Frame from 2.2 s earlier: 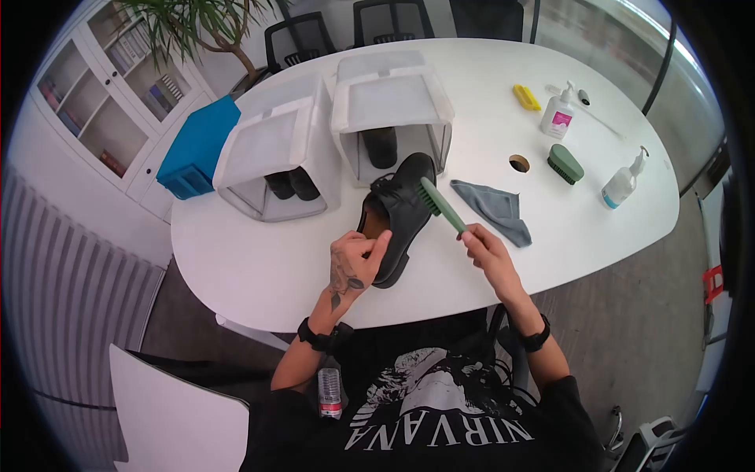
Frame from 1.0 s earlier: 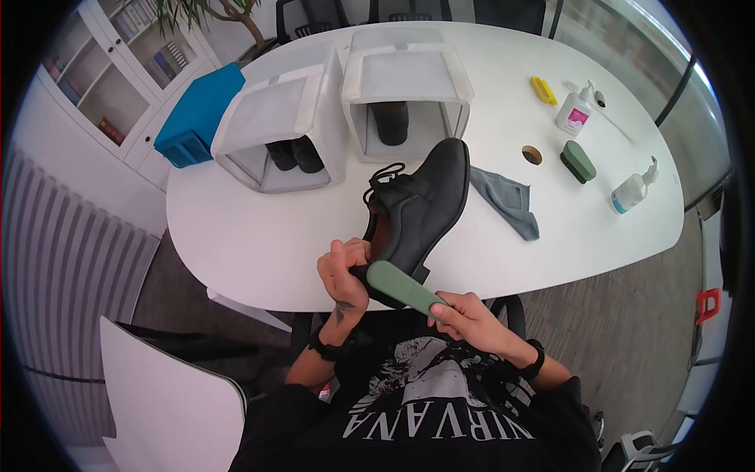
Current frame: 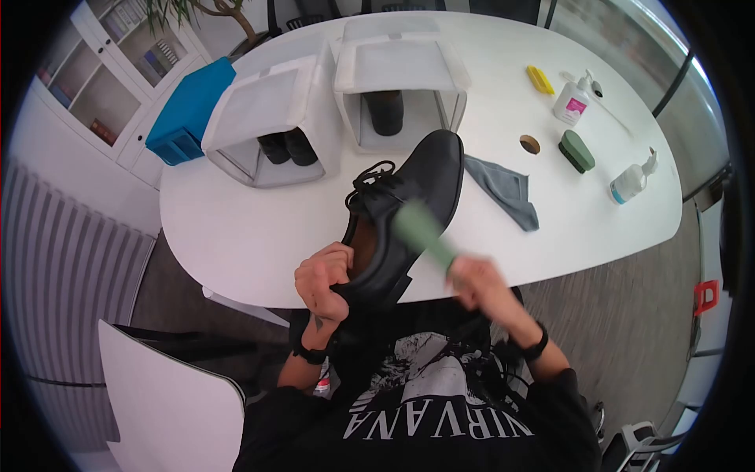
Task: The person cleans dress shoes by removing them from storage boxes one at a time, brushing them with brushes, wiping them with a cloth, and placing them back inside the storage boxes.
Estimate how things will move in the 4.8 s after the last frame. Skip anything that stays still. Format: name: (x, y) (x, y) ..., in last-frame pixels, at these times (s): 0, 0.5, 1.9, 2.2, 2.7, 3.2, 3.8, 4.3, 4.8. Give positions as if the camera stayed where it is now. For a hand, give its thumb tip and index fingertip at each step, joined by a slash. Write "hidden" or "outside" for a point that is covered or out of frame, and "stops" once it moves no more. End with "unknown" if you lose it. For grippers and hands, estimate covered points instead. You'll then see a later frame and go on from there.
black leather lace-up dress shoe: (399, 215) (405, 248) (404, 241) (404, 249) (403, 236) (397, 235) (378, 251) stops
long-handled green shoe brush: (432, 241) (434, 245) (466, 237) (486, 226) (467, 271) (447, 268) (478, 240) (458, 248) (440, 271)
left hand: (319, 259)/(335, 282) (382, 267)/(365, 271) (392, 268)/(367, 286) (395, 272)/(375, 282) (364, 262)/(359, 256) (357, 258)/(354, 252) (361, 268)/(352, 257) (380, 227)/(360, 224) (366, 235)/(359, 240)
right hand: (455, 259)/(448, 287) (451, 260)/(444, 284) (487, 260)/(478, 288) (506, 246)/(493, 274) (490, 287)/(485, 305) (474, 292)/(470, 303) (496, 258)/(485, 283) (477, 264)/(470, 288) (462, 290)/(462, 316)

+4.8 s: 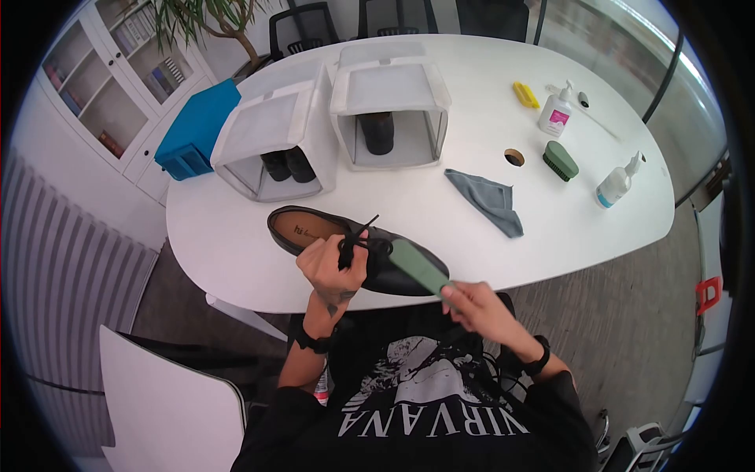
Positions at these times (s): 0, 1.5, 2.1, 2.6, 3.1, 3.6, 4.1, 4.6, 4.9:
black leather lace-up dress shoe: (368, 254) (347, 262) (334, 278) (340, 285) (350, 284) (347, 286) (332, 287) (332, 284) (338, 290)
long-handled green shoe brush: (425, 271) (434, 290) (382, 342) (406, 274) (396, 312) (400, 319) (421, 258) (401, 270) (395, 272)
left hand: (356, 237)/(350, 242) (316, 231)/(309, 253) (294, 213)/(313, 240) (313, 218)/(321, 251) (346, 227)/(338, 258) (324, 218)/(345, 256) (284, 230)/(297, 265) (290, 236)/(294, 263) (296, 241)/(298, 270)
right hand: (445, 287)/(447, 313) (453, 301)/(457, 326) (412, 341)/(424, 362) (426, 299)/(426, 330) (425, 321)/(434, 348) (429, 317)/(439, 344) (442, 279)/(438, 312) (428, 289)/(427, 321) (425, 289)/(425, 323)

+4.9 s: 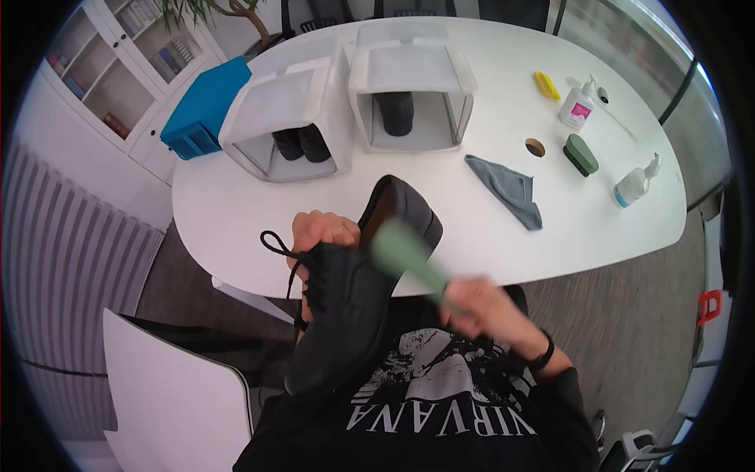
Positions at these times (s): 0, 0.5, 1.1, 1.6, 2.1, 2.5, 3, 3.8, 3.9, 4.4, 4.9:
black leather lace-up dress shoe: (356, 281) (352, 238) (370, 206) (366, 211) (418, 200) (418, 205) (419, 207) (414, 215) (410, 215) (416, 220) (416, 213)
long-handled green shoe brush: (416, 263) (382, 300) (445, 244) (449, 228) (471, 200) (436, 213) (483, 183) (462, 225) (456, 233) (438, 238) (421, 263)
left hand: (313, 227)/(313, 258) (319, 167)/(314, 215) (353, 153)/(345, 165) (329, 214)/(311, 209) (386, 195)/(378, 221) (389, 201)/(378, 221) (395, 210)/(385, 227) (380, 219)/(374, 225) (379, 228)/(373, 230) (372, 229)/(372, 233) (371, 224)/(373, 238)
right hand: (449, 283)/(445, 318) (415, 310)/(423, 342) (468, 268)/(459, 280) (469, 248)/(455, 244) (484, 227)/(470, 248) (460, 235)/(458, 261) (501, 203)/(493, 229) (484, 245)/(484, 273) (482, 248)/(482, 276) (459, 261)/(459, 288) (452, 280)/(454, 305)

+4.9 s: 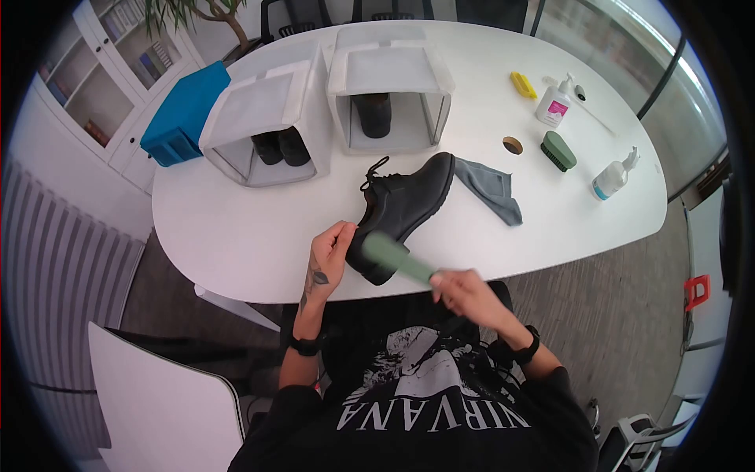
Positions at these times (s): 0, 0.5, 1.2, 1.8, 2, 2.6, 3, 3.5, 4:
black leather lace-up dress shoe: (396, 212) (396, 217) (445, 217) (457, 177) (439, 167) (396, 197) (395, 206) (392, 212) (383, 220)
long-handled green shoe brush: (403, 261) (423, 249) (528, 195) (521, 177) (479, 181) (447, 212) (428, 227) (444, 179) (424, 198)
left hand: (352, 225)/(355, 239) (361, 224)/(372, 230) (414, 230)/(417, 179) (455, 167)/(445, 164) (446, 135)/(428, 143) (388, 154)/(379, 172) (388, 151)/(369, 176) (380, 153)/(369, 184) (372, 162)/(375, 182)
right hand: (435, 276)/(438, 302) (450, 273)/(453, 299) (541, 241)/(516, 272) (529, 211)/(513, 237) (501, 207)/(492, 236) (465, 235)/(463, 262) (453, 239)/(460, 264) (461, 194)/(461, 220) (451, 203)/(457, 231)

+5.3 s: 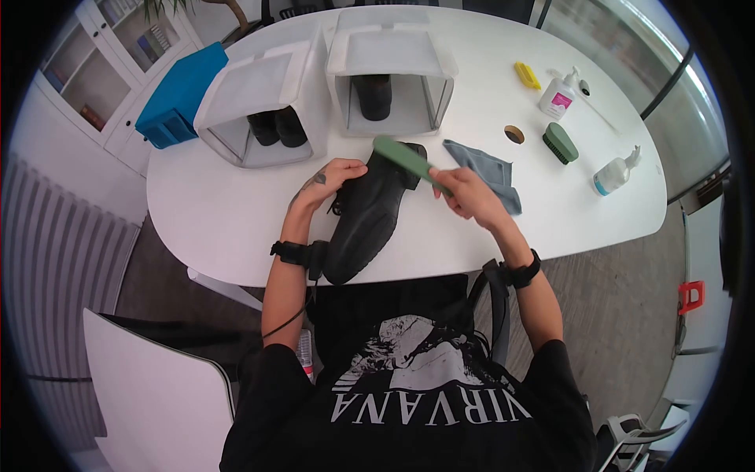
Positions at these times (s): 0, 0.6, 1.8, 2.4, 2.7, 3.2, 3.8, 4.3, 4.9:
black leather lace-up dress shoe: (372, 208) (374, 203) (392, 176) (411, 179) (410, 177) (398, 160) (376, 219) (378, 208) (418, 208)
long-handled green shoe brush: (414, 164) (436, 151) (473, 170) (484, 170) (489, 179) (517, 175) (448, 223) (448, 207) (481, 181)
left hand: (365, 169)/(367, 180) (375, 165)/(374, 175) (379, 224)/(371, 206) (391, 232)/(385, 216) (391, 219)/(387, 204) (367, 195)/(368, 183) (353, 266)/(363, 249) (405, 257)/(393, 258) (389, 228)/(374, 241)
right hand: (432, 167)/(441, 196) (448, 167)/(452, 195) (503, 201)/(492, 236) (515, 208)/(501, 246) (517, 214)/(506, 243) (537, 212)/(520, 227) (473, 246)/(467, 264) (472, 230)/(466, 249) (496, 199)/(490, 220)

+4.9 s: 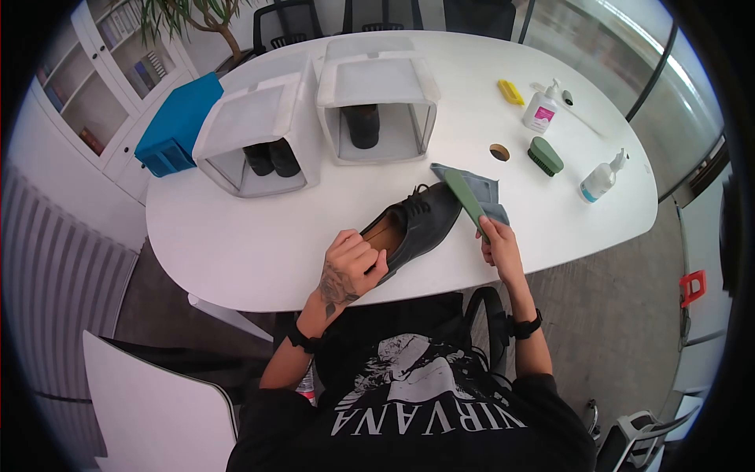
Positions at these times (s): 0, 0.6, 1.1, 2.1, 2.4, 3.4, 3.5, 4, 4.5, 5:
black leather lace-up dress shoe: (407, 230) (413, 229) (411, 229) (389, 216) (384, 217) (384, 218) (382, 219) (378, 217) stops
long-handled green shoe brush: (467, 201) (473, 196) (454, 194) (459, 212) (431, 215) (432, 206) (403, 231) (384, 242) (402, 232) (423, 219)
left hand: (381, 251)/(367, 264) (380, 255)/(369, 267) (381, 254)/(369, 267) (347, 217)/(340, 234) (339, 213)/(334, 232) (323, 222)/(336, 235) (320, 219)/(333, 233) (312, 224)/(333, 238) stops
right hand: (483, 217)/(479, 237) (486, 208)/(485, 233) (471, 206)/(475, 233) (473, 232)/(470, 257) (448, 238)/(446, 264) (451, 223)/(448, 251) (426, 248)/(429, 277) (411, 266)/(418, 291) (423, 253)/(428, 277) (445, 240)/(446, 268)

